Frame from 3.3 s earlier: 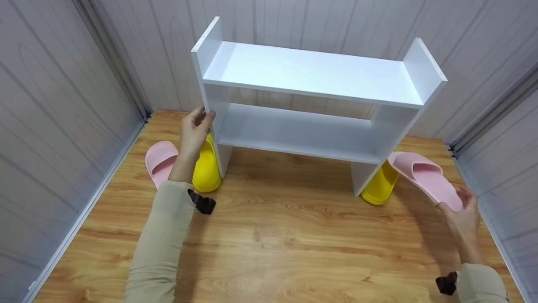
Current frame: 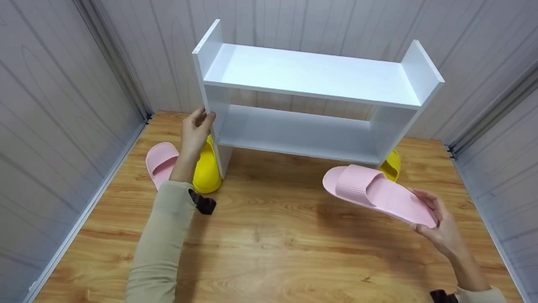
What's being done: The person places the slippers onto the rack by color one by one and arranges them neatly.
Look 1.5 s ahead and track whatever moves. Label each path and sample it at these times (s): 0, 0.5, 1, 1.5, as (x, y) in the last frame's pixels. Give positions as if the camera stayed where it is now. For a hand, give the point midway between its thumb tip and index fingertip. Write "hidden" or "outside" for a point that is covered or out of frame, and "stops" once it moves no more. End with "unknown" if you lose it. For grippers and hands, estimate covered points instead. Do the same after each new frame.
pink slipper: (378, 194) (375, 185) (376, 178) (385, 170)
right hand: (412, 207) (407, 203) (411, 200) (418, 197)

